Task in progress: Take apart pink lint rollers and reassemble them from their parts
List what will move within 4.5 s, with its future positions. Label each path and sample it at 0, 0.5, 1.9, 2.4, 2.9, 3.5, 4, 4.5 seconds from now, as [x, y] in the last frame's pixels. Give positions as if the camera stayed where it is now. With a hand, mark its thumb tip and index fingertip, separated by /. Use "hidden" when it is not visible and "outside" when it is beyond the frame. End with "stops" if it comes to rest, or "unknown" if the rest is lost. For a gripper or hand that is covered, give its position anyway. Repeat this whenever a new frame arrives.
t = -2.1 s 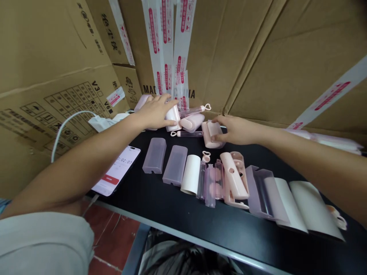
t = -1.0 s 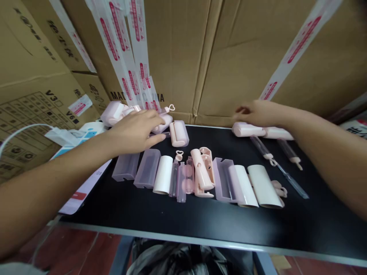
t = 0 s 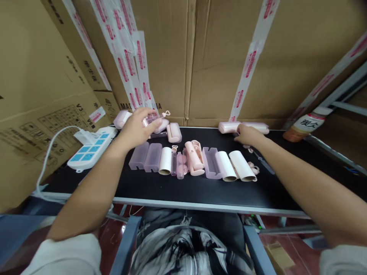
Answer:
pink lint roller with heart-loop handle: [229, 128] [188, 112] [125, 110] [122, 113] stops
pink lint roller with heart-loop handle: [256, 128] [256, 128] [256, 128] [256, 128] [209, 109] [138, 81] [133, 93] [135, 106]
left hand: [160, 122]/[156, 115] [113, 83]/[117, 90] [136, 106]/[124, 97] [165, 121]/[167, 116] [117, 84]/[118, 86] [120, 90]/[121, 85] [135, 97]/[131, 86] [138, 112]/[135, 101]
right hand: [234, 139]/[236, 133] [203, 121]/[203, 116] [207, 88]/[210, 87] [248, 113]/[252, 113] unknown

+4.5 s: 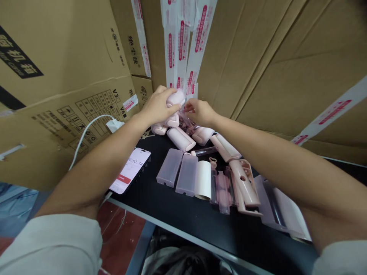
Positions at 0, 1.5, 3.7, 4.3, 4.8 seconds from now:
pink lint roller with heart-loop handle: [226, 148] [230, 145] [237, 141] [204, 120] [204, 121]
left hand: [178, 107]/[176, 92] [195, 109]/[200, 87] [180, 86]/[174, 68] [164, 82]/[160, 87] unknown
right hand: [188, 115]/[186, 111] [219, 142]/[218, 128] [225, 135]/[226, 133] [199, 106]/[208, 107] [202, 113]/[207, 113]

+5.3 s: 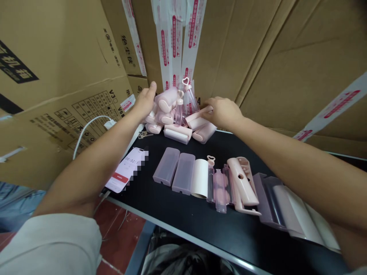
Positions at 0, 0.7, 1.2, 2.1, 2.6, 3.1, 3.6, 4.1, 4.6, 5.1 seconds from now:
translucent purple roller cover: [166, 166] [171, 160] [174, 155] [184, 150] [182, 158] stops
translucent purple roller cover: [183, 173] [183, 173] [190, 162] [202, 157] [210, 175] stops
white lint paper roll: [200, 178] [200, 178] [202, 177] [210, 167] [211, 160] [214, 153] [216, 182] [216, 182] [213, 175] [210, 170]
white lint paper roll: [297, 213] [297, 213] [300, 213] [280, 177] [282, 180] [279, 172] stops
white lint paper roll: [324, 228] [324, 228] [343, 222] [308, 175] [323, 189] [306, 173] [322, 186] [322, 186] [322, 186] [324, 178]
translucent purple roller cover: [270, 201] [270, 201] [270, 201] [264, 171] [266, 173] [266, 173] [266, 173] [266, 173] [266, 173] [267, 179]
pink plastic roller frame: [243, 183] [243, 183] [243, 183] [241, 163] [242, 163] [240, 159] [242, 162] [242, 162] [242, 162] [245, 166]
pink plastic roller frame: [245, 209] [245, 209] [245, 209] [246, 186] stops
translucent purple roller handles: [219, 188] [219, 188] [219, 188] [229, 178] [235, 190] [231, 182] [239, 188] [239, 188] [239, 188] [235, 175]
right hand: [203, 114]/[204, 109] [308, 167]/[302, 142] [289, 233]/[309, 202] [269, 192]/[276, 171] [307, 204]/[314, 174] [286, 192]/[288, 172] outside [298, 163]/[285, 155] [310, 165]/[298, 147] [260, 204]/[248, 160]

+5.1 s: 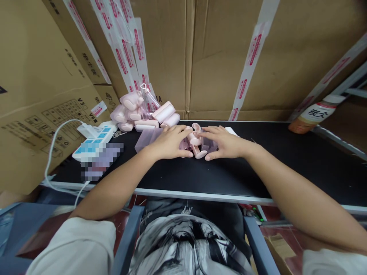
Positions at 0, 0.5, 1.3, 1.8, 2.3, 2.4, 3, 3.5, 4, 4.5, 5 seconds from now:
translucent purple roller cover: [156, 135] [147, 150] hidden hidden [157, 139] stops
white lint paper roll: [219, 140] [219, 140] [219, 140] [219, 140] [219, 140] [219, 140] [219, 140] [219, 140] [223, 137] [200, 147] [196, 166]
pink plastic roller frame: [194, 138] [191, 135] [191, 134] [191, 134] [194, 135] [194, 135] [195, 130] [195, 130] [196, 130] [192, 130] [192, 130]
left hand: [189, 153]/[191, 132] [162, 154]/[171, 131] [163, 155]/[172, 131] [173, 154]/[179, 137] [189, 138]/[190, 134] [192, 138]/[192, 133] [190, 135]/[191, 136] [192, 136]/[188, 138] [194, 135]/[194, 130] [205, 164]/[204, 145] [195, 176]/[201, 161]
right hand: [205, 159]/[196, 135] [201, 154]/[194, 134] [221, 125]/[220, 115] [226, 122]/[221, 118] [231, 129]/[228, 129] [232, 127]/[229, 127] [232, 130]/[230, 131] [233, 137]/[229, 136] [224, 147]/[217, 124] [224, 139]/[211, 135] [228, 157]/[229, 158]

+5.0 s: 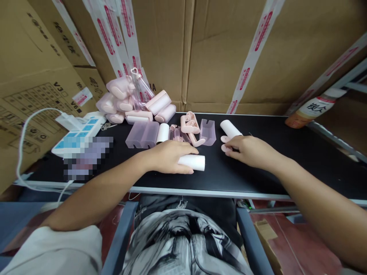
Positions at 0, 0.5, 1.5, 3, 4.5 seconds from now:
white lint paper roll: [192, 162] [194, 160] [200, 158] [176, 125] [190, 138]
round pink end cap: [225, 148] [218, 155] [215, 157] [166, 109] [179, 124]
left hand: [191, 172]/[198, 156] [195, 169]/[198, 155] [200, 167]/[210, 151] [174, 118]/[160, 112] [193, 128]/[186, 124]
right hand: [226, 151]/[226, 152] [219, 160]/[220, 155] [217, 155]/[205, 147] [224, 140]/[226, 138] [200, 153]/[202, 140]

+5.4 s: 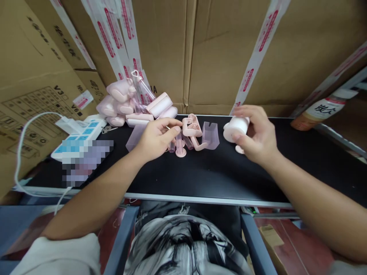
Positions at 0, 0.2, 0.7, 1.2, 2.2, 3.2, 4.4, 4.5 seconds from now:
white lint paper roll: [236, 129] [231, 136] [243, 134] [261, 119] [244, 139] [219, 149] [210, 159] [214, 159]
pink plastic roller frame: [192, 126] [192, 126] [195, 125] [198, 128] [213, 147] [200, 157] [194, 163] [194, 166]
round pink end cap: hidden hidden [231, 121] [233, 120] [219, 127] hidden hidden hidden
round pink end cap: [231, 134] [228, 144] [252, 146] [286, 118] [264, 147] [210, 169] [204, 182] [211, 185]
left hand: [182, 127]/[182, 126] [185, 138]/[189, 126] [188, 138]/[195, 121] unknown
right hand: [233, 130]/[228, 111] [225, 145]/[222, 127] [255, 146]/[235, 124] [296, 118]/[260, 110] [272, 150]/[240, 124] [207, 185]/[218, 153] [197, 190]/[205, 170] [201, 189]/[211, 172]

